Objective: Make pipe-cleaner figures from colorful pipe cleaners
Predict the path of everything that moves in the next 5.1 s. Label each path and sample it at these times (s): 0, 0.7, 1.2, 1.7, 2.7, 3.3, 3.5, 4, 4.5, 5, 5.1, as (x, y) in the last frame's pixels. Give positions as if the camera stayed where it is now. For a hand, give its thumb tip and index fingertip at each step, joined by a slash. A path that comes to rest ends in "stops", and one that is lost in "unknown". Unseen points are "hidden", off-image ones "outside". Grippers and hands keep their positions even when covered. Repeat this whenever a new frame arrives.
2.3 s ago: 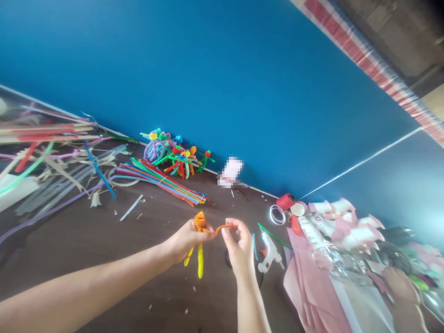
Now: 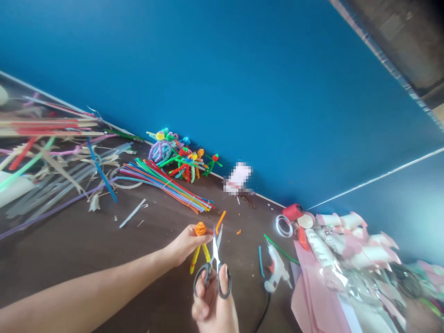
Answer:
orange and yellow pipe-cleaner figure: (201, 240) (201, 242) (201, 240) (204, 239) (217, 240) (222, 239) (219, 236) (217, 240) (218, 247) (219, 243) (219, 242)
black-handled scissors: (214, 259) (214, 258) (217, 259) (224, 261) (246, 264) (255, 264) (257, 256) (243, 242) stops
left hand: (213, 237)/(216, 235) (215, 240)/(218, 238) (216, 240)/(217, 238) (219, 240)/(219, 238) (232, 244)/(231, 243) (237, 242)/(235, 240) (231, 236)/(229, 235) (230, 241)/(225, 241) (230, 251)/(225, 252) (230, 247)/(226, 249) (232, 247)/(228, 250)
right hand: (222, 265)/(204, 275) (222, 262)/(202, 273) (222, 262)/(203, 276) (229, 262)/(210, 278) (246, 262)/(231, 276) (257, 262)/(238, 271) (247, 259)/(247, 266) (247, 259)/(248, 257) (236, 252)/(234, 262) (237, 250)/(232, 252) (237, 247)/(233, 249)

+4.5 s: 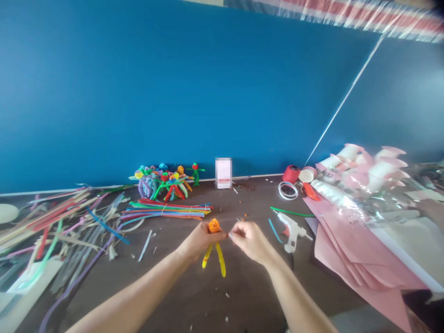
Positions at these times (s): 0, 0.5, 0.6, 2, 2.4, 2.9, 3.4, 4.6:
orange and yellow pipe-cleaner figure: (214, 237) (213, 233) (213, 232) (213, 236) (214, 236) (216, 240) (223, 244) (207, 225)
left hand: (227, 234)/(224, 238) (224, 231)/(221, 235) (225, 231)/(223, 235) (222, 233)/(222, 239) (221, 234)/(221, 241) (220, 237)/(219, 248) (221, 237)/(223, 244) (199, 228)/(204, 221)
right hand: (232, 233)/(234, 242) (230, 231)/(228, 235) (229, 229)/(228, 232) (232, 233)/(230, 238) (230, 233)/(229, 238) (229, 233)/(232, 241) (229, 233)/(233, 237) (211, 228)/(214, 221)

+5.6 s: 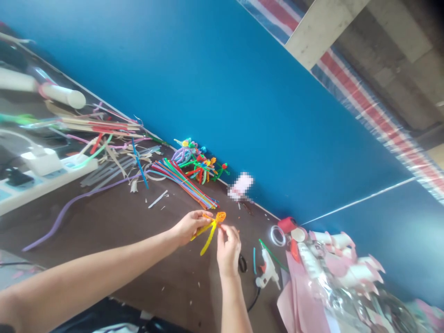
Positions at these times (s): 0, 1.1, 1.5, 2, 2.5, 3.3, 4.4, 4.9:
orange and yellow pipe-cleaner figure: (214, 225) (214, 233) (215, 230) (217, 225) (220, 215) hidden (220, 172) (220, 172)
left hand: (213, 220)/(212, 215) (213, 221)/(213, 224) (215, 218)/(214, 222) (215, 228)/(220, 221) (217, 222)/(218, 224) unknown
right hand: (222, 229)/(220, 225) (223, 230)/(214, 232) (224, 230)/(217, 234) (218, 230)/(216, 225) (220, 222)/(219, 216) (213, 238)/(210, 236) (216, 235)/(211, 236) (216, 236)/(211, 240)

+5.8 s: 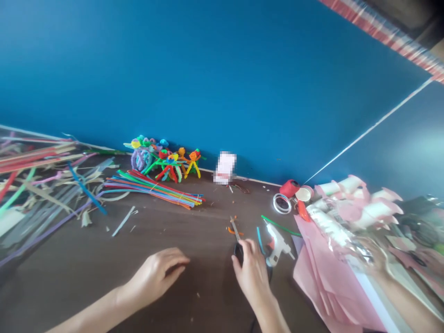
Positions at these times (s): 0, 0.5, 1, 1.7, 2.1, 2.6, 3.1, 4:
black-handled scissors: (239, 240) (254, 233) stops
bundle of multicolored pipe cleaners: (154, 189) (154, 189) (154, 189) (150, 196) (154, 221) (168, 226) (178, 228) (170, 231)
left hand: (183, 269)/(191, 266) (187, 291)/(200, 253) (171, 224)/(174, 211) (160, 214)/(162, 208) (162, 214)/(163, 206) (175, 226)/(180, 211) (178, 227)/(183, 219) (179, 228)/(180, 222)
right hand: (239, 256)/(238, 243) (224, 271)/(223, 263) (221, 237)/(218, 234) (185, 214)/(180, 211) (176, 255)/(175, 247) (184, 235)/(183, 233) (195, 224)/(191, 227) (189, 228)/(189, 224)

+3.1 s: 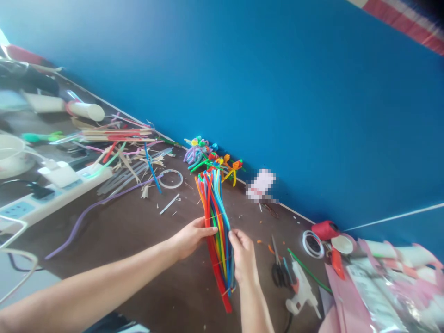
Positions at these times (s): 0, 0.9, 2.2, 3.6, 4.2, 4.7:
bundle of multicolored pipe cleaners: (216, 229) (210, 229) (190, 216) (190, 197) (179, 198) (184, 196)
blue pipe cleaner: (226, 227) (222, 229) (265, 248) (236, 231) (237, 214) (245, 222)
blue pipe cleaner: (228, 228) (225, 230) (267, 248) (238, 231) (240, 215) (247, 223)
left hand: (218, 229)/(222, 223) (218, 230)/(218, 225) (198, 206)/(193, 210) (194, 195)/(195, 190) (186, 197)/(187, 194) (190, 194)/(186, 196)
right hand: (230, 232)/(224, 232) (226, 234)/(224, 229) (272, 247)/(274, 267) (229, 226)/(230, 224) (235, 215)/(236, 214) (243, 225)/(245, 217)

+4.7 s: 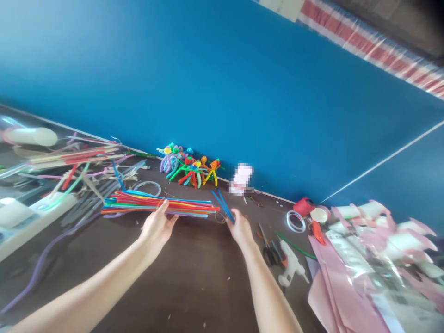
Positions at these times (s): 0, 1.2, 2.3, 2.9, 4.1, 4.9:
bundle of multicolored pipe cleaners: (163, 205) (183, 205) stops
blue pipe cleaner: (231, 217) (228, 235) (202, 222) (216, 231) (201, 232) (202, 237)
blue pipe cleaner: (233, 217) (229, 235) (203, 222) (212, 230) stops
left hand: (170, 202)/(165, 205) (221, 230)/(223, 223) (203, 211)/(201, 216) (217, 231)/(220, 227) (215, 226)/(210, 230) (215, 231)/(210, 232)
right hand: (229, 220)/(231, 213) (231, 234)/(229, 229) (233, 252)/(228, 252) (212, 233)/(214, 241) (225, 233)/(214, 236) (214, 237)/(212, 240)

